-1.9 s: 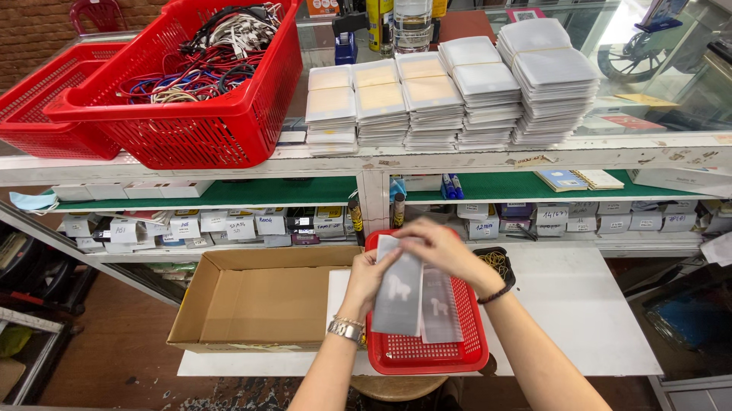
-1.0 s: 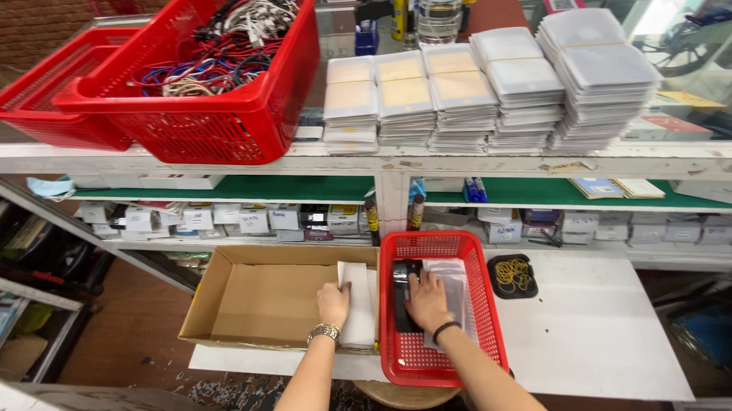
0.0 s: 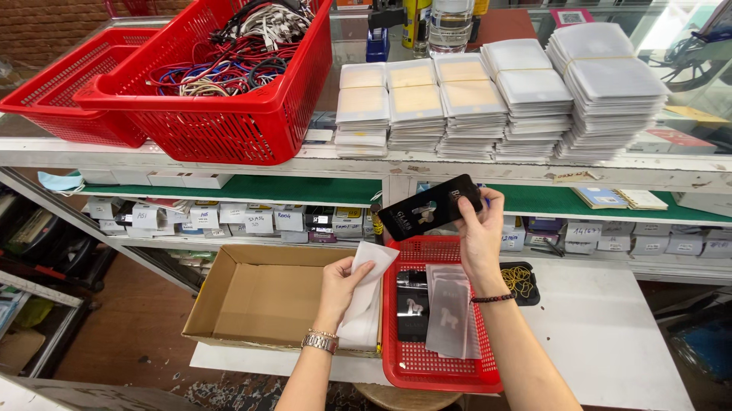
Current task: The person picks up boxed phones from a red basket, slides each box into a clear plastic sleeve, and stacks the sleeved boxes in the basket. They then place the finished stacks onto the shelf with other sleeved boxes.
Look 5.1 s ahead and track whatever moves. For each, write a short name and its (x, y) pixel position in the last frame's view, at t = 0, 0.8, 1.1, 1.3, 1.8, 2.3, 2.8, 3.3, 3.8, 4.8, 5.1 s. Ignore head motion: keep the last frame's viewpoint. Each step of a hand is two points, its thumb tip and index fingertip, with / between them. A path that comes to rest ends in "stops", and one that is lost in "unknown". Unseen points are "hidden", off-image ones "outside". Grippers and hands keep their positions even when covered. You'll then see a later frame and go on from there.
black screen protector: (430, 208) (408, 287) (451, 309) (456, 322) (456, 324) (456, 324) (456, 324) (456, 324) hidden hidden hidden
frosted plastic sleeve: (366, 281) (405, 303) (452, 312) (456, 323) (456, 324) (456, 324) (456, 324) (456, 324) hidden hidden hidden
black screen protector: (412, 309) (412, 309) (412, 309) (412, 309) (411, 310) (427, 215) (418, 217) (386, 279) (452, 323) stops
frosted plastic sleeve: hidden hidden hidden (359, 307) (356, 300) (346, 267) (374, 270) (384, 281) (452, 323) stops
black screen protector: hidden hidden hidden hidden hidden (412, 309) (412, 309) (412, 309) (412, 309) (416, 277) (431, 208)
frosted plastic sleeve: hidden hidden hidden hidden hidden hidden hidden hidden (346, 301) (339, 288) (362, 280)
left hand: (371, 266)/(374, 263) (404, 257)/(409, 259) (369, 249)/(362, 244) (354, 275)/(335, 269) (353, 271)/(349, 276) (344, 250)/(346, 251) (369, 254)/(375, 254) (380, 247)/(384, 249) (370, 307)/(349, 274) (346, 267)/(346, 266) (367, 265)/(368, 263)
right hand: (463, 202)/(475, 194) (418, 258)/(415, 240) (453, 268)/(440, 259) (424, 291)/(427, 270) (403, 311)/(411, 265) (440, 201)/(445, 191) (439, 196)/(443, 181) (403, 251)/(396, 235) (419, 298)/(421, 264) (410, 260)/(416, 245) (459, 193)/(467, 183)

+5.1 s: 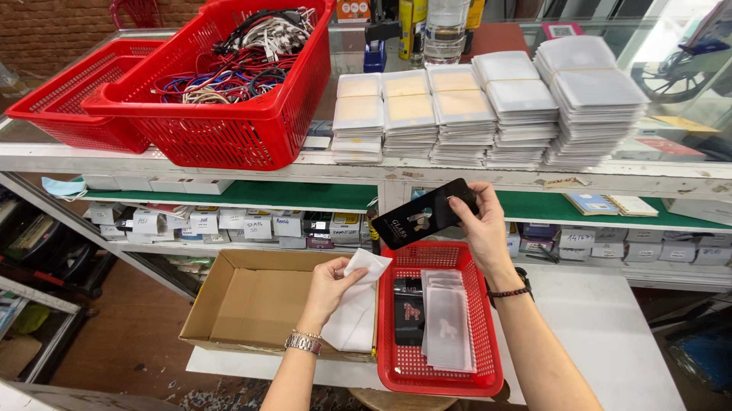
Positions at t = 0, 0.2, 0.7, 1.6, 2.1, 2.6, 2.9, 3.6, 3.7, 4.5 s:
black screen protector: (426, 213) (422, 227) (421, 251) (449, 326) stops
frosted plastic sleeve: (358, 285) (364, 287) (387, 303) (449, 326) stops
black screen protector: (408, 313) (408, 313) (408, 313) (408, 313) (408, 313) (408, 299) (416, 286) (466, 213) (465, 209) (440, 237)
frosted plastic sleeve: hidden hidden hidden (355, 310) (354, 311) (352, 294) (357, 282) (382, 287) (386, 288) (394, 296)
left hand: (364, 271)/(365, 269) (376, 270)/(376, 268) (388, 269)/(396, 278) (360, 302)/(334, 285) (356, 296)/(345, 293) (356, 269)/(357, 272) (353, 256)/(354, 254) (393, 262)/(394, 261) (399, 266)/(400, 263) (406, 269)/(409, 274)
right hand: (454, 200)/(461, 190) (449, 209)/(456, 198) (430, 227)/(432, 204) (402, 319)/(402, 274) (405, 321)/(405, 278) (397, 294)/(398, 268) (415, 266)/(409, 259) (492, 196)/(488, 189) (494, 194)/(490, 188) (460, 212)/(455, 203)

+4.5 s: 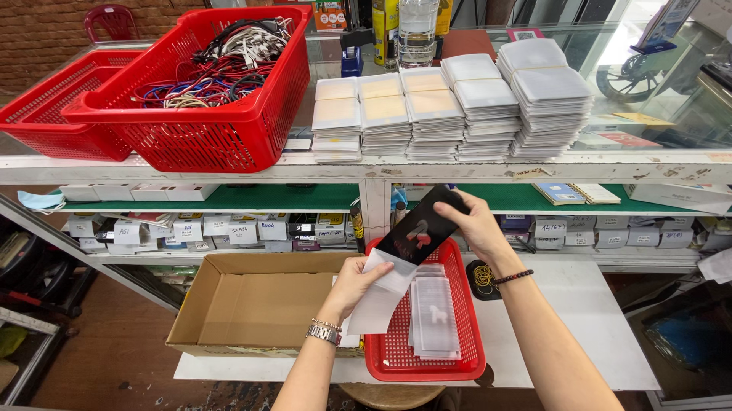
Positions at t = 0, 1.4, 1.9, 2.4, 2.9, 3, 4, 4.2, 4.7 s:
black screen protector: (420, 231) (434, 322) (436, 317) hidden hidden hidden hidden hidden hidden
frosted plastic sleeve: (380, 292) (434, 322) (436, 317) hidden hidden hidden hidden hidden hidden
stack of sleeved screen protectors: (433, 312) (433, 312) (431, 312) (429, 310) (430, 310) (428, 306) (418, 295) (409, 287) (397, 284)
pile of empty white sleeves: (348, 325) (348, 314) (333, 315) stops
left hand: (390, 266)/(394, 270) (356, 297)/(345, 299) (332, 292)/(303, 282) (425, 294)/(415, 302) (430, 303)/(418, 296) (425, 302)/(417, 294) (421, 293)/(407, 277) (387, 268)/(403, 268) (388, 286)/(402, 278)
right hand: (439, 208)/(434, 199) (394, 304)/(395, 286) (424, 287)/(439, 266) (423, 307)/(435, 288) (421, 305)/(433, 281) (421, 297)/(440, 268) (444, 277)/(430, 267) (410, 289)/(417, 267) (449, 262)/(453, 255)

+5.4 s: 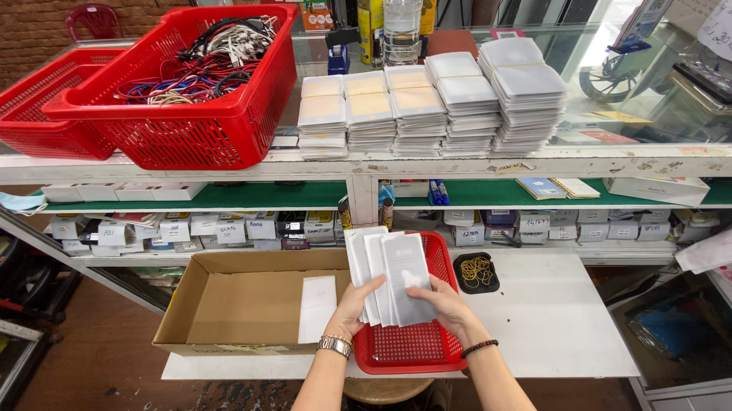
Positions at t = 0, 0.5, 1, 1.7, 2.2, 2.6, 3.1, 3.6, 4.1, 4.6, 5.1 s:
stack of sleeved screen protectors: (391, 277) (393, 269) (392, 273) (397, 269) (393, 275) (404, 281) (407, 303) (406, 307) (417, 278) (404, 285) (399, 297)
pile of empty white sleeves: (317, 308) (317, 308) (317, 308) (317, 308) (317, 308) (317, 308) (317, 308) (336, 305) (387, 256) hidden hidden
left hand: (380, 279)/(385, 272) (361, 268)/(378, 269) (372, 274)/(376, 266) (370, 271)/(376, 265) (376, 269)/(377, 264) (388, 267)/(390, 262) (335, 273)/(319, 265) (336, 296)/(324, 298) (380, 262)/(378, 250) (380, 271)/(394, 265) (371, 278)/(390, 272)
right hand: (412, 291)/(412, 278) (426, 276)/(424, 264) (420, 282)/(417, 273) (432, 272)/(426, 264) (416, 284)/(410, 278) (415, 285)/(411, 275) (405, 309)/(409, 283) (405, 314)/(411, 292) (432, 276)/(430, 260) (410, 295)/(428, 264) (403, 309)/(411, 280)

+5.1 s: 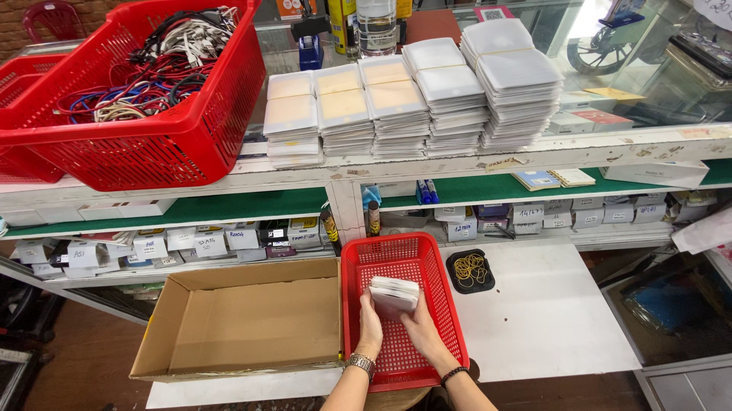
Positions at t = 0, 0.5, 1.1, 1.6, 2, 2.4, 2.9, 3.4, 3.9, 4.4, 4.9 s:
stack of sleeved screen protectors: (393, 297) (398, 293) (404, 288) (407, 288) (398, 291) (380, 286) (380, 303) (370, 296) (396, 297) (400, 262) (397, 272)
yellow rubber band: hidden hidden hidden hidden (470, 265) (403, 269) (417, 249) (388, 263) (399, 273) (401, 232) hidden
left hand: (363, 280)/(383, 270) (366, 269)/(377, 267) (391, 276)/(397, 278) (392, 282)/(400, 288) (386, 283)/(398, 289) (371, 275)/(387, 273) (389, 285)/(393, 272) (386, 265)/(362, 238) (402, 275)/(373, 248) (389, 234)/(389, 229) (368, 262)/(353, 248)
right hand: (398, 309)/(405, 277) (400, 301)/(404, 277) (402, 299)/(406, 278) (465, 272)/(479, 274) (462, 258)/(469, 260) (399, 270)/(399, 275) (443, 214)/(415, 225) (408, 261)/(407, 259) (411, 263)/(411, 256) (415, 224)/(415, 213) (398, 264)/(405, 246)

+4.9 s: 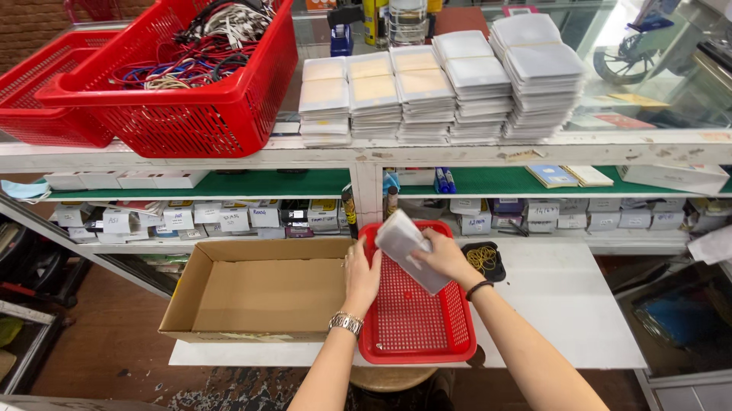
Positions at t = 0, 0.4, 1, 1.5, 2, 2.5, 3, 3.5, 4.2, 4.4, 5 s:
stack of sleeved screen protectors: (413, 251) (394, 249) (401, 249) (393, 236) stops
thick banded bundle of white sleeves: (536, 50) (536, 50) (536, 50) (536, 50) (532, 57) (525, 77) (417, 239) (401, 255) (399, 249) stops
left hand: (381, 250)/(367, 236) (382, 275)/(371, 259) (384, 279)/(376, 270) (421, 201)/(404, 185) (500, 88)/(501, 80) (498, 94)/(496, 100) (366, 221)/(360, 215) (410, 275)/(403, 273) (410, 300)/(399, 277) (405, 291)/(394, 274) (382, 269)/(363, 237)
right hand: (410, 254)/(418, 237) (398, 258)/(394, 235) (396, 251)/(387, 231) (432, 194)/(432, 185) (549, 104)/(554, 81) (571, 102)/(537, 109) (426, 257)/(427, 235) (405, 271)/(403, 227) (398, 262)/(392, 226) (396, 267)/(393, 230) (421, 236)/(440, 226)

